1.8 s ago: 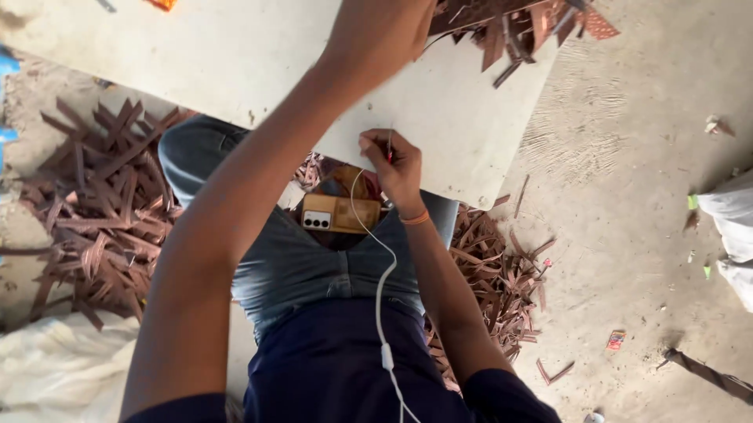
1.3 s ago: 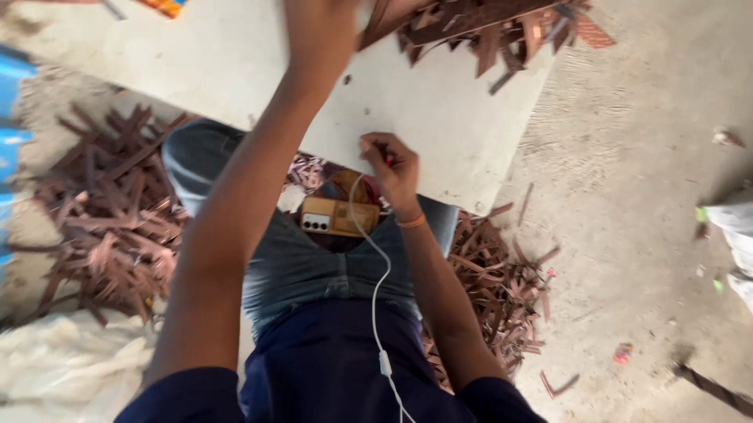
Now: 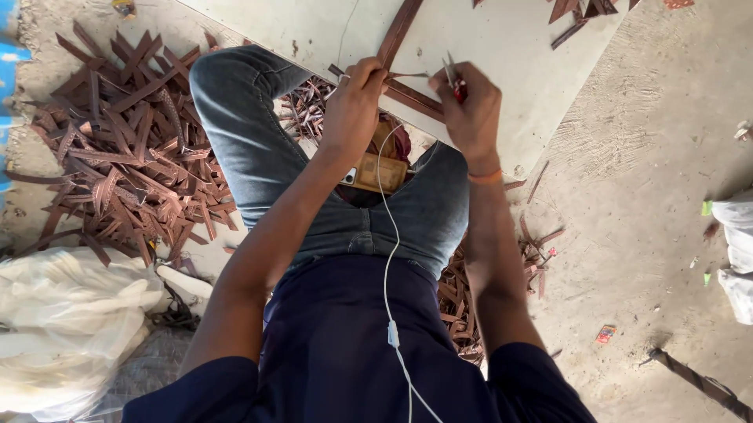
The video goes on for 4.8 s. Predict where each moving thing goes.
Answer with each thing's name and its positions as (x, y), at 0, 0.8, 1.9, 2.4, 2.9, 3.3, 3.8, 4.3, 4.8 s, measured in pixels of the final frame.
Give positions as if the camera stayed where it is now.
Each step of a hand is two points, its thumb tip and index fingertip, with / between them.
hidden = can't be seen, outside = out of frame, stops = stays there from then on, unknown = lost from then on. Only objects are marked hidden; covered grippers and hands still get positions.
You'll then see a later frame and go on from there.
red-handled thread snips: (455, 82) (423, 104) (419, 104) (419, 103) (421, 100) (418, 96) (421, 99) (414, 92) (414, 92)
brown T-shaped leather strap: (386, 68) (396, 75) stops
left hand: (385, 88)/(382, 74) (392, 70)/(385, 73) (391, 73)/(386, 74) (393, 76)/(386, 78) (383, 70)/(383, 70) (386, 76)/(385, 75) (384, 73)/(382, 74) (375, 66)/(380, 70) (380, 75)/(382, 73)
right hand: (433, 79)/(439, 77) (415, 101)/(419, 81) (413, 101)/(413, 84) (412, 100)/(414, 83) stops

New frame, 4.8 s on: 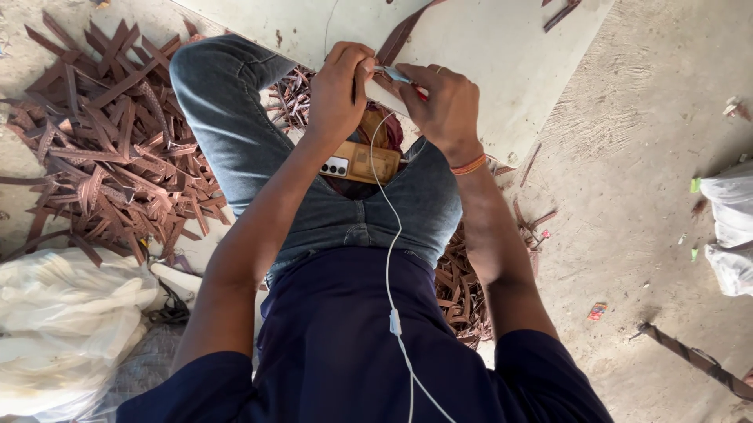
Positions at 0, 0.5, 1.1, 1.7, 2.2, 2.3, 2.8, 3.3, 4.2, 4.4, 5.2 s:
left hand: (367, 62)/(369, 60) (368, 62)/(370, 62) (366, 68)/(363, 60) (361, 58)/(362, 57) (355, 54)/(360, 57) (355, 54)/(361, 56) (361, 56)/(363, 55) (356, 58)/(355, 60) (369, 53)/(365, 56) (376, 56)/(364, 58) (356, 71)/(354, 68)
right hand: (401, 82)/(402, 66) (397, 76)/(399, 64) (399, 80)/(403, 68) (397, 76)/(403, 63) (397, 78)/(403, 66) (395, 80)/(402, 66) (394, 75)/(399, 65) (392, 69)/(396, 59) (388, 72)/(391, 64) stops

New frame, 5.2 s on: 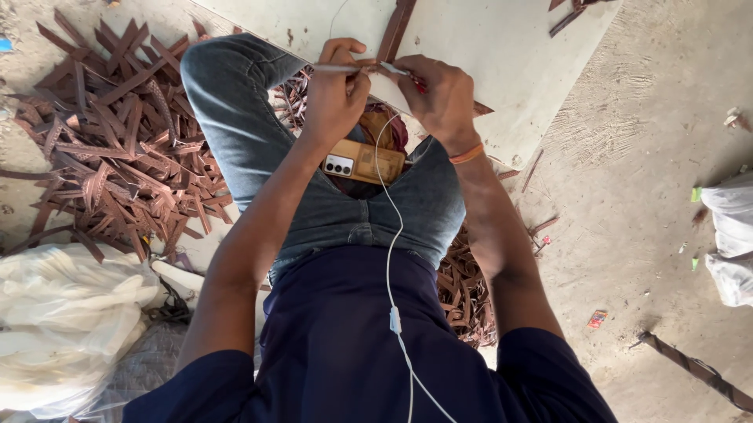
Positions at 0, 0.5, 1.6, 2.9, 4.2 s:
red-handled thread snips: (404, 74) (402, 74) (405, 78) (435, 83) (431, 91)
left hand: (363, 69)/(361, 66) (365, 72)/(362, 66) (347, 72)/(343, 67) unknown

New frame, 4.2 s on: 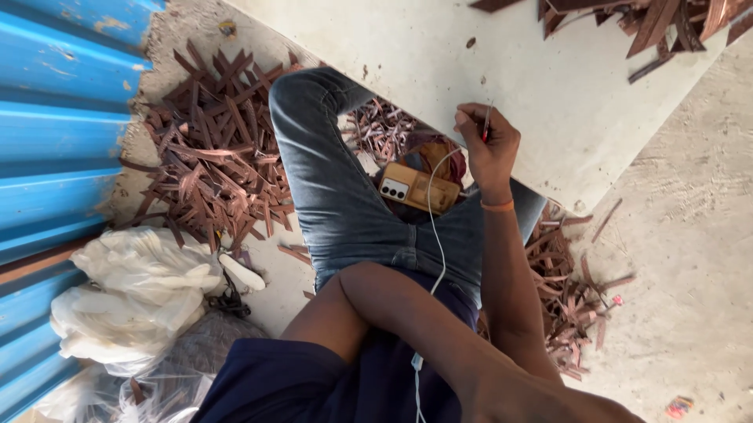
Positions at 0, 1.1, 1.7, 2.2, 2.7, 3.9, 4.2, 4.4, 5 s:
red-handled thread snips: (485, 129) (484, 132) (483, 132) (485, 134) (487, 136) (485, 149) (493, 146) (516, 134) (521, 117)
left hand: outside outside outside (618, 100)/(632, 84) unknown
right hand: (459, 112)/(461, 106) (459, 118)/(460, 111) (458, 119)/(460, 112) (464, 122)/(464, 118) (464, 119)/(464, 113) (476, 145)/(489, 128) (486, 146)/(493, 126) (496, 120)/(509, 115) (491, 104)/(494, 105)

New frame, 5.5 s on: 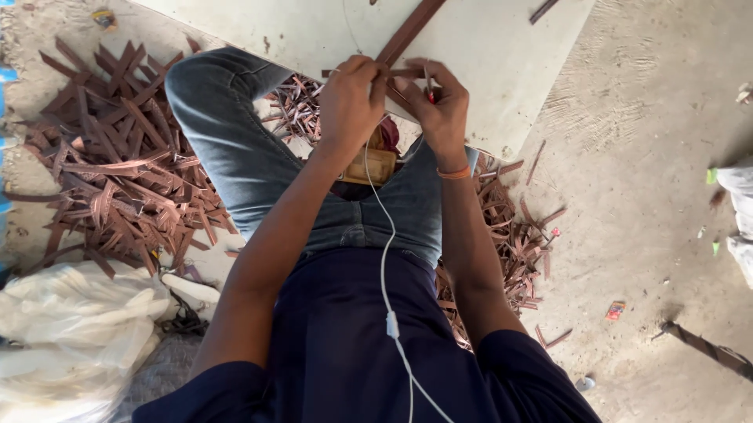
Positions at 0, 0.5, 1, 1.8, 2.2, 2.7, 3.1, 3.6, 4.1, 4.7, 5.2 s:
red-handled thread snips: (429, 89) (415, 96) (425, 97) (416, 91) (412, 91) (417, 94) (407, 84) (411, 86) (403, 83) (406, 88) (407, 87)

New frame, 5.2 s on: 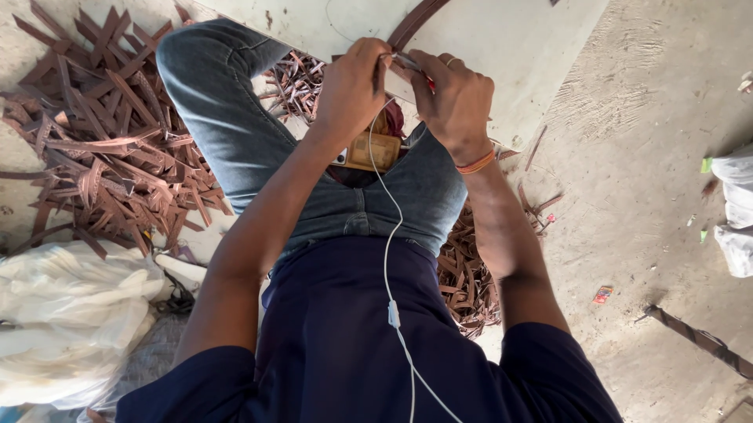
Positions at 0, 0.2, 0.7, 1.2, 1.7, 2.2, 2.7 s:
left hand: (387, 62)/(383, 58) (379, 81)/(384, 64) (387, 54)/(382, 52) (372, 45)/(376, 53) (377, 51)/(380, 57) (371, 57)/(371, 52) (362, 50)/(365, 50)
right hand: (416, 70)/(415, 55) (416, 65)/(417, 56) (415, 81)/(418, 65) (413, 71)/(415, 64) (409, 69)/(411, 59) (403, 65)/(410, 57) (397, 64)/(408, 56)

